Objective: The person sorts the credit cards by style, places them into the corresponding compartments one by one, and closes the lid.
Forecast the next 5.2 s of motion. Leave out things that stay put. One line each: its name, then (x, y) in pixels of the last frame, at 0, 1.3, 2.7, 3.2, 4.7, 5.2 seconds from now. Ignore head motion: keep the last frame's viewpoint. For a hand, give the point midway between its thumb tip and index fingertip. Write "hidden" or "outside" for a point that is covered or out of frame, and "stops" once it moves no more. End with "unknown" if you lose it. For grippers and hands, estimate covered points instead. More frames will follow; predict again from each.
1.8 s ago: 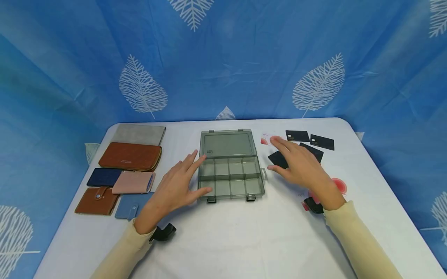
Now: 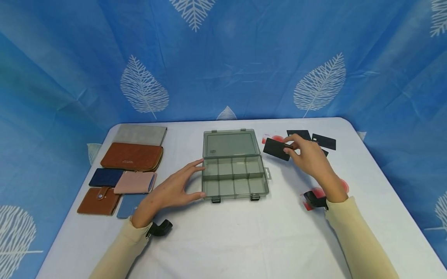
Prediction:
black credit card: (277, 150) (222, 169) (218, 172) stops
black credit card: (323, 153) (323, 153) (323, 153) (323, 153) (313, 151) (313, 152)
right hand: (286, 147) (231, 166) (226, 174) (233, 167) (321, 152) (322, 154)

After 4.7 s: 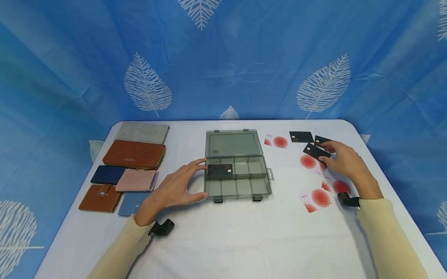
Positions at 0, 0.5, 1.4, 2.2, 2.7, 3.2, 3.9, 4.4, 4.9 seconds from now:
black credit card: (317, 152) (317, 153) (309, 146) (267, 144) (251, 157) (233, 173) (225, 166) (220, 169) (220, 170)
right hand: (324, 153) (325, 156) (320, 144) (274, 144) (256, 154) (238, 170) (230, 163) (225, 167) (224, 168)

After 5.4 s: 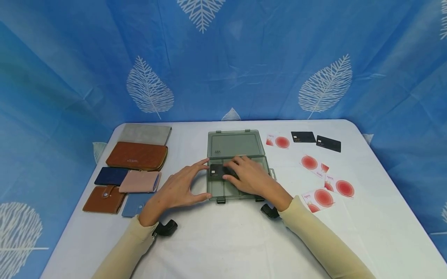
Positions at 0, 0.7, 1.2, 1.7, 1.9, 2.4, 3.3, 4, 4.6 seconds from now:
red and white card: (278, 142) (278, 142) (278, 142) (278, 142) (279, 143) (278, 143) (248, 164) (226, 190) (222, 189)
right hand: (225, 173) (252, 149) (280, 138) (286, 141) (287, 144) (287, 141) (258, 162) (234, 188) (231, 191)

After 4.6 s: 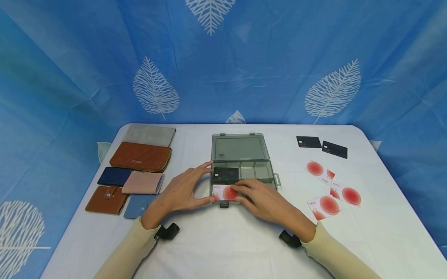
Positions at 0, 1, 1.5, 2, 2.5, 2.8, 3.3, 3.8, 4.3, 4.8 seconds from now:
red and white card: (320, 170) (320, 170) (320, 170) (320, 170) (320, 170) (323, 171) (319, 170) (302, 159) (270, 161) (246, 182)
right hand: (235, 194) (240, 197) (278, 167) (316, 164) (328, 171) (328, 174) (326, 168) (309, 155) (278, 157) (253, 177)

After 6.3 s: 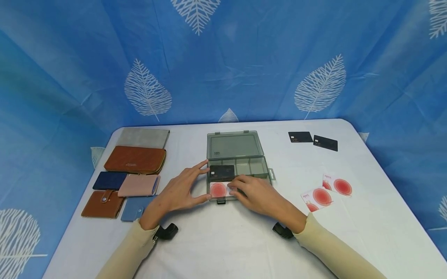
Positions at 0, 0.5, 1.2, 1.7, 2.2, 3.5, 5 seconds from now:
black credit card: (300, 136) (300, 136) (300, 136) (301, 138) (301, 138) (281, 142) (231, 174)
right hand: (230, 191) (231, 193) (267, 154) (297, 137) (306, 137) (289, 138) (238, 168)

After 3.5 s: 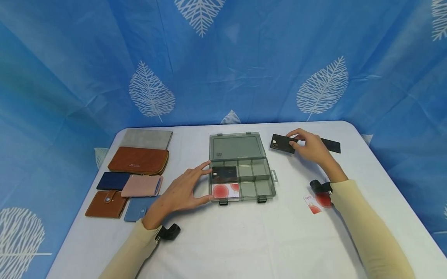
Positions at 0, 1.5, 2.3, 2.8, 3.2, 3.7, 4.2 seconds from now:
black credit card: (284, 143) (234, 174) (226, 174) stops
right hand: (291, 139) (241, 169) (237, 172) (236, 178) (234, 176) (270, 151) (310, 145)

